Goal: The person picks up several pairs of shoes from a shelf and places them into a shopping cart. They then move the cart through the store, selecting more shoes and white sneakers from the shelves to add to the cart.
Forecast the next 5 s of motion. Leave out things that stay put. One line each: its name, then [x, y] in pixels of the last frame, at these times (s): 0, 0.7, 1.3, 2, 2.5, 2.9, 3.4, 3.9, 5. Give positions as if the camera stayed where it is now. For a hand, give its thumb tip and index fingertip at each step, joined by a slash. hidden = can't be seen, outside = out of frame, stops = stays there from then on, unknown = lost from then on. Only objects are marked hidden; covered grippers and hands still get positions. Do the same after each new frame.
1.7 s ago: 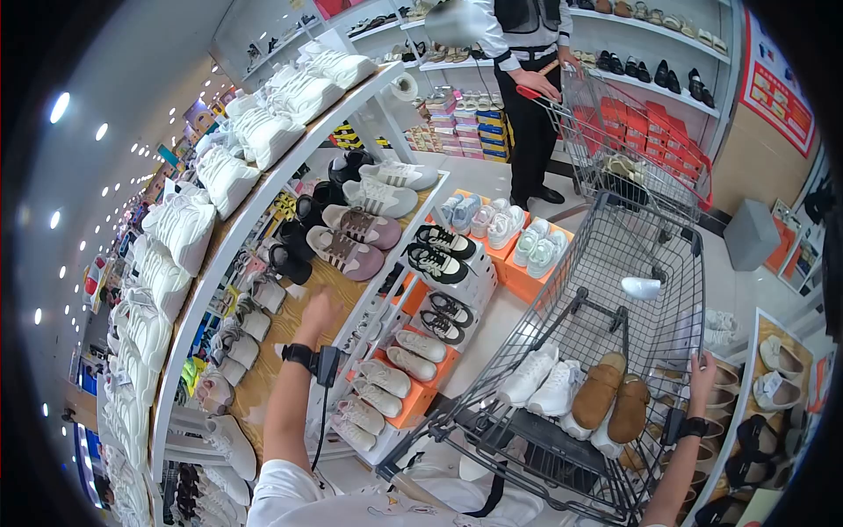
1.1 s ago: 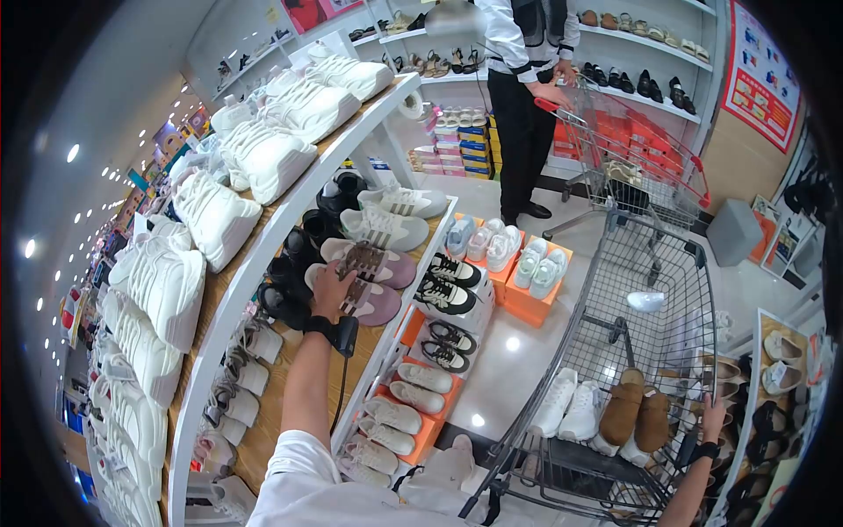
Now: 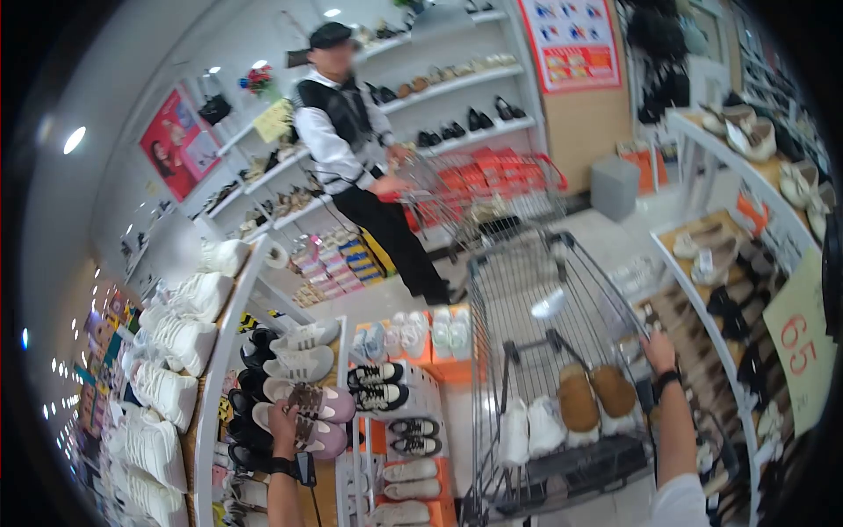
gray wire shopping cart: [560, 369] [567, 380] [581, 372] [560, 381] [534, 381] [523, 380] [532, 370] [533, 384] [552, 380]
pair of purple sneakers with brown laces: [314, 419] [523, 413] [520, 425] [515, 427] [504, 423] stops
pair of white sneakers with tan stripes and gray toes: [303, 352] [303, 352] [303, 352] [303, 352] [303, 352] [303, 352] [302, 352] [316, 346] [518, 381]
left hand: [297, 411]/[287, 406] [519, 404]/[514, 389] [525, 415]/[523, 406] [518, 435]/[504, 411] [462, 445]/[454, 426] [344, 434]/[334, 422] [291, 356]/[276, 351] [297, 343]/[284, 339] [510, 369]/[510, 356]
right hand: [642, 340]/[651, 341] [640, 341]/[644, 345] [637, 348]/[641, 351] [627, 355]/[630, 353] [618, 350]/[622, 348] [615, 348]/[621, 346] [643, 392]/[645, 400] [640, 394]/[648, 400] [623, 366]/[628, 357]

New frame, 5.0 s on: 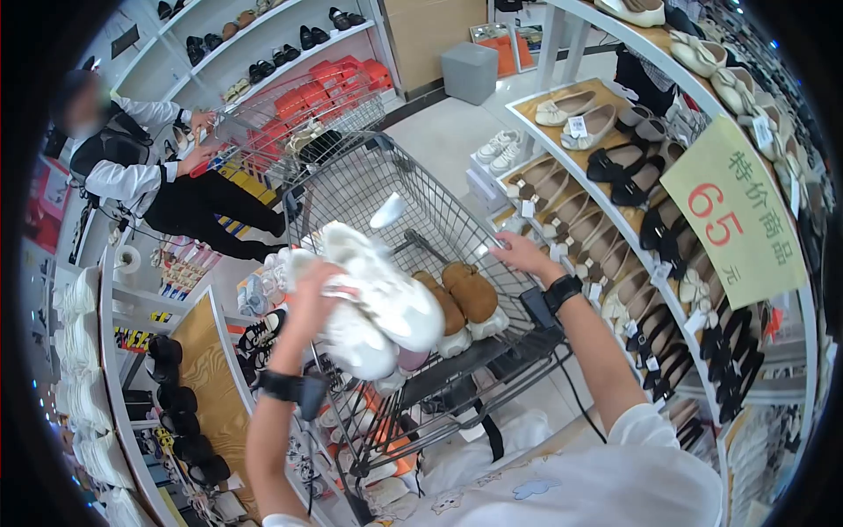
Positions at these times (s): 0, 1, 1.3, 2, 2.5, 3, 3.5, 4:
gray wire shopping cart: [415, 283] [402, 279] [400, 286] [442, 355] [474, 400] [507, 447] [527, 468] [540, 484]
pair of white sneakers with tan stripes and gray toes: [365, 300] [508, 332] stops
left hand: [347, 292]/[342, 278] [323, 312]/[295, 312] [316, 332]/[312, 334] [344, 382]/[344, 383] [363, 423]/[358, 414] [405, 469]/[389, 460] [427, 490]/[420, 486] [441, 512]/[437, 511]
right hand: [491, 250]/[497, 239] [455, 222]/[453, 211] [464, 236]/[457, 226] [510, 319]/[511, 311] [542, 363]/[538, 352] [563, 389]/[566, 388] [590, 409]/[590, 400] [602, 429]/[604, 422]

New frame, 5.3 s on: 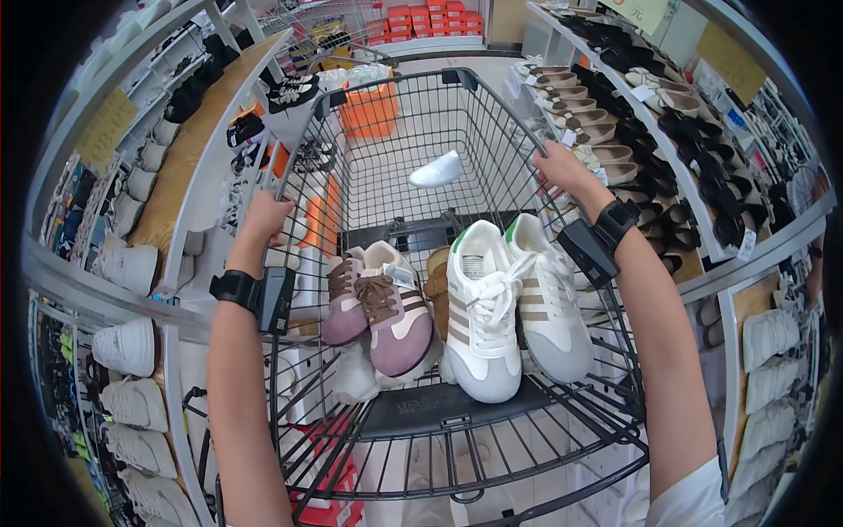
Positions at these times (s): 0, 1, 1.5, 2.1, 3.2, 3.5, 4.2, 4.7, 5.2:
gray wire shopping cart: [428, 250] [391, 148] [373, 121] [391, 112] [461, 128] [456, 125] [444, 149] [417, 160] [422, 145]
left hand: [292, 202]/[288, 206] [296, 124]/[295, 126] [288, 108]/[287, 110] [292, 104]/[289, 107] [359, 87]/[350, 90] [355, 82]/[347, 89] [355, 90]/[343, 99] [358, 87]/[340, 89] [354, 76]/[343, 75]
right hand: [536, 159]/[535, 160] [468, 78]/[477, 92] [448, 66]/[449, 72] [444, 53]/[447, 59] [527, 76]/[530, 80] [522, 70]/[526, 77] [515, 86]/[517, 91] [500, 109]/[502, 112] [510, 94]/[512, 94]

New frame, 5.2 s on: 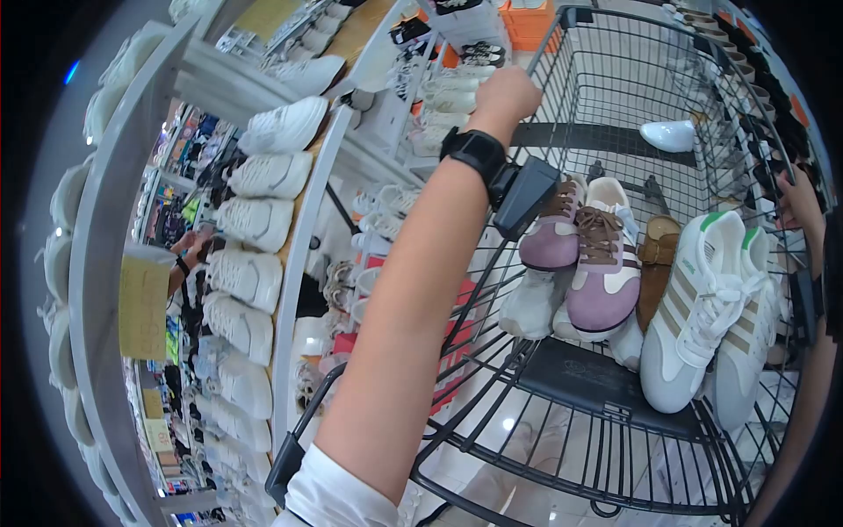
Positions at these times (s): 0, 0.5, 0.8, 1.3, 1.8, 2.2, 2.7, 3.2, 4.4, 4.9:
gray wire shopping cart: [632, 237] [633, 227] [633, 230] [641, 235] [643, 210] [655, 210] [660, 213] [666, 205] [696, 140] [695, 86]
left hand: [530, 96]/[518, 90] [529, 98]/[526, 90] [536, 95]/[513, 88] [520, 95]/[506, 87] [528, 105]/[516, 125] [463, 240]/[446, 221] [489, 257]/[463, 238] [435, 259]/[411, 240] [575, 78]/[547, 67] [578, 29]/[568, 23]
right hand: [781, 178]/[784, 178] [781, 169]/[780, 171] [787, 165]/[786, 168] [804, 152]/[804, 149] [803, 140]/[804, 139] [805, 148]/[807, 149] [797, 140]/[798, 140] [795, 140]/[795, 140] [789, 123]/[787, 127] unknown

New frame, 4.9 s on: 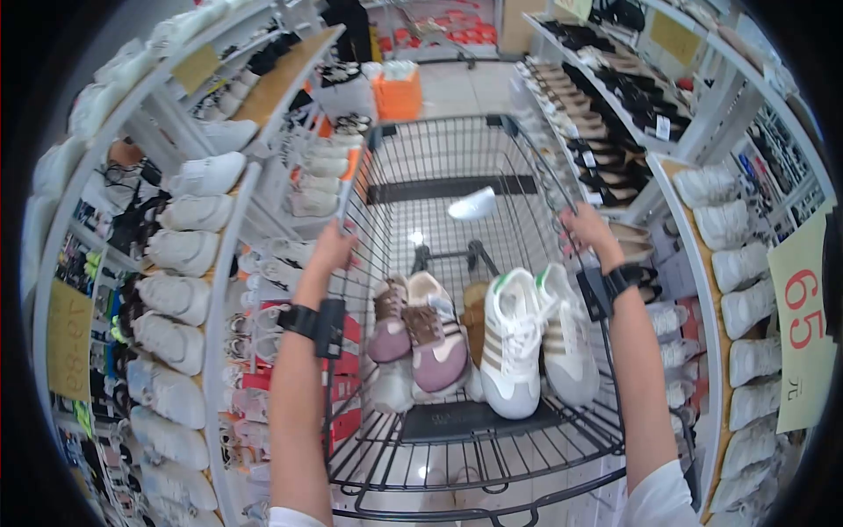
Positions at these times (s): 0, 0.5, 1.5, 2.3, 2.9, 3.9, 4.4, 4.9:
gray wire shopping cart: [461, 277] [443, 201] [452, 106] [470, 77] [453, 65] [439, 55] stops
pair of white sneakers with tan stripes and gray toes: [536, 339] [536, 339] [536, 339] [536, 339] [536, 339] [469, 67] stops
left hand: [356, 237]/[350, 228] [354, 166]/[351, 162] [391, 89]/[386, 88] [422, 55]/[420, 57] [407, 51]/[405, 52] [476, 66]/[476, 62] stops
right hand: [563, 214]/[566, 216] [533, 149]/[534, 151] [512, 82]/[514, 83] [516, 71]/[523, 74] [492, 55]/[498, 58] [479, 47]/[483, 52] stops

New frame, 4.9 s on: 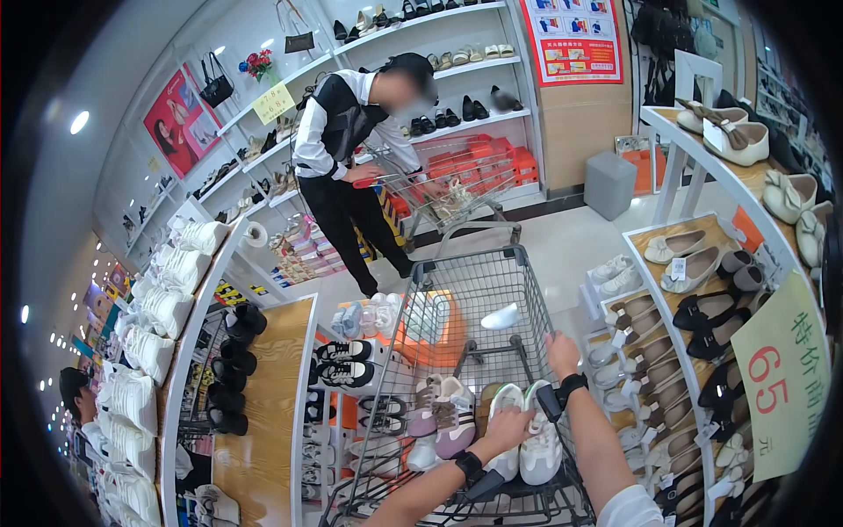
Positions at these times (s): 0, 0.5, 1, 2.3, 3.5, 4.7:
gray wire shopping cart: [468, 375] [464, 369] [468, 344] [487, 337] [487, 346] [489, 360]
pair of white sneakers with tan stripes and gray toes: [520, 432] [523, 427] [523, 408] [342, 361] [273, 335] [273, 335]
left hand: [535, 433]/[531, 416] [533, 429]/[529, 411] [534, 402]/[527, 387] [329, 334]/[318, 341] [363, 449]/[364, 439] [329, 372]/[317, 357]
right hand: [547, 335]/[555, 340] [546, 330]/[555, 334] [542, 312]/[553, 315] [549, 283]/[558, 287] [589, 368]/[601, 353] [591, 363]/[599, 356]

